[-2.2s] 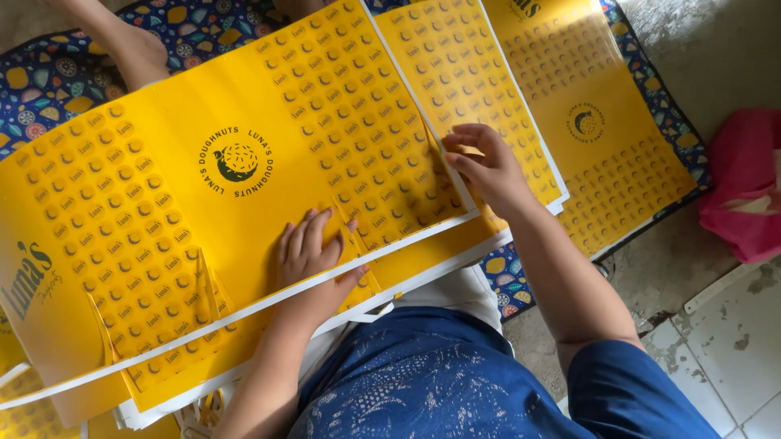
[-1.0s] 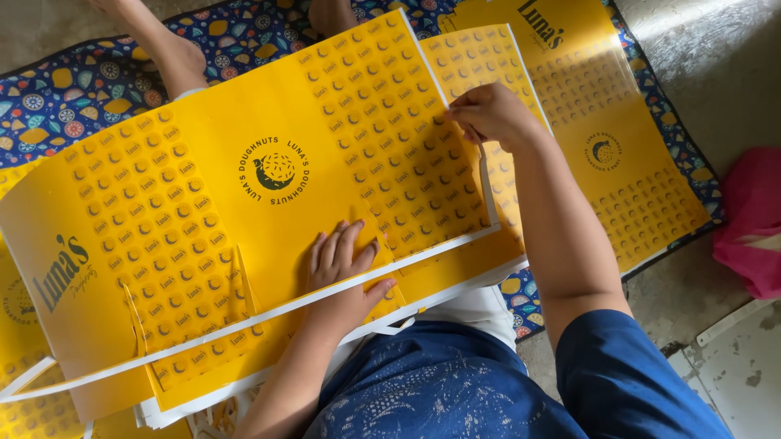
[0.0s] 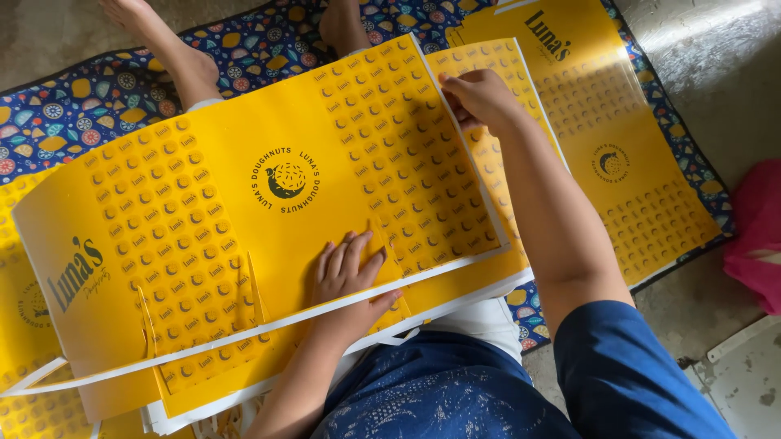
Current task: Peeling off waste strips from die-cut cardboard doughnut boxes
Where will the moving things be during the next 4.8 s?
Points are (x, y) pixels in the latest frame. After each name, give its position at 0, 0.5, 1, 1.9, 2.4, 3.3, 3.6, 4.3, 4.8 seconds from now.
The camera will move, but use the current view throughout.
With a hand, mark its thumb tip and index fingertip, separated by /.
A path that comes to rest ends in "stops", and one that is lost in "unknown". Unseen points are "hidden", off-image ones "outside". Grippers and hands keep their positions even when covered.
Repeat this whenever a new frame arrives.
long white cardboard waste strip: (297, 318) (302, 317) (305, 318) (300, 285) (344, 269) (386, 184) (343, 245) (342, 331) (350, 240)
left hand: (399, 292)/(384, 255) (399, 290)/(384, 254) (398, 293)/(383, 257) (325, 309)/(282, 237) (358, 305)/(395, 322) (232, 139)/(219, 113) (185, 141)/(235, 126) (386, 231)/(413, 235) (356, 262)/(376, 268)
right hand: (440, 77)/(443, 100) (435, 64)/(446, 85) (440, 57)/(447, 74) (479, 3)/(480, 16) (378, 103)/(344, 138) (431, 213)/(387, 245) (362, 265)/(367, 275) (356, 242)/(354, 217) outside/(517, 4)

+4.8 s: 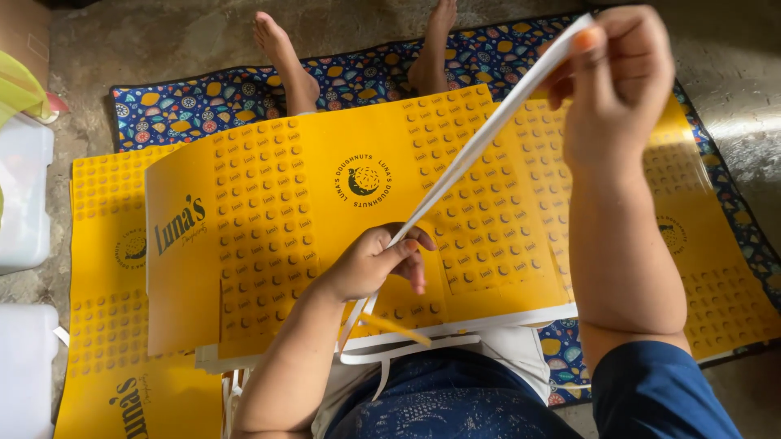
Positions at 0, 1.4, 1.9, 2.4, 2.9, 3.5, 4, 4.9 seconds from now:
long white cardboard waste strip: (421, 213) (363, 273) (432, 259) (431, 221) (399, 204) (343, 276) (392, 307) (196, 434)
left hand: (416, 242)/(431, 253) (290, 160)/(351, 165) (452, 270)/(440, 214) (395, 258)/(395, 255) (338, 229)/(346, 225) (361, 238)/(373, 208) (420, 297)/(447, 255) outside
right hand: (587, 25)/(588, 48) (456, 305)/(440, 280) (416, 244)/(426, 235) (524, 158)/(543, 159) (612, 154)/(633, 153) (430, 333)/(415, 316) (423, 282)/(424, 273) (208, 385)/(193, 400)

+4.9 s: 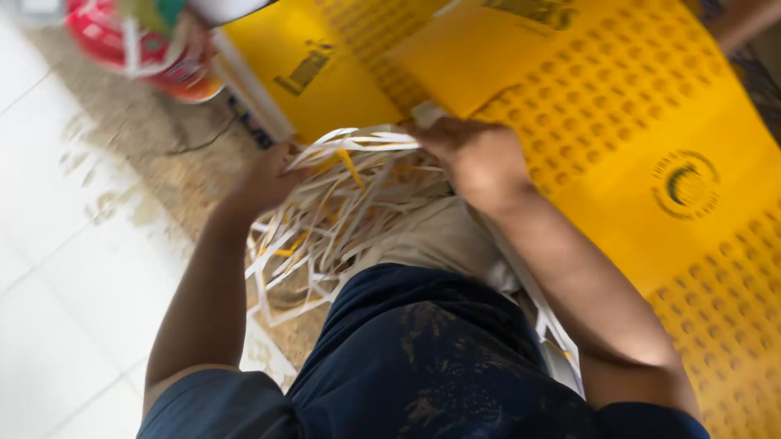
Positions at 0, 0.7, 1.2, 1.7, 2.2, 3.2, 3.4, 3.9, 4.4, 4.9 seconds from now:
long white cardboard waste strip: (354, 141) (348, 189) (347, 191) hidden hidden hidden hidden hidden hidden hidden
yellow die-cut doughnut box sheet: (641, 183) (641, 183) (641, 183) (641, 183) (641, 183) (641, 183) (641, 183) (652, 193) (632, 172) (680, 237)
left hand: (320, 170)/(306, 153) (370, 232)/(329, 185) (372, 221)/(317, 185) (334, 194)/(304, 165) (557, 224)/(594, 182) (557, 235)/(579, 184) (556, 234)/(579, 183) (551, 232)/(575, 182) (528, 246)/(600, 218) (538, 221)/(546, 225)
right hand: (432, 135)/(416, 129) (374, 181)/(364, 161) (365, 208)/(375, 172) (394, 194)/(392, 147) (694, 343)/(735, 338) (770, 336)/outside (780, 353)/outside (772, 378)/outside (725, 379)/outside outside

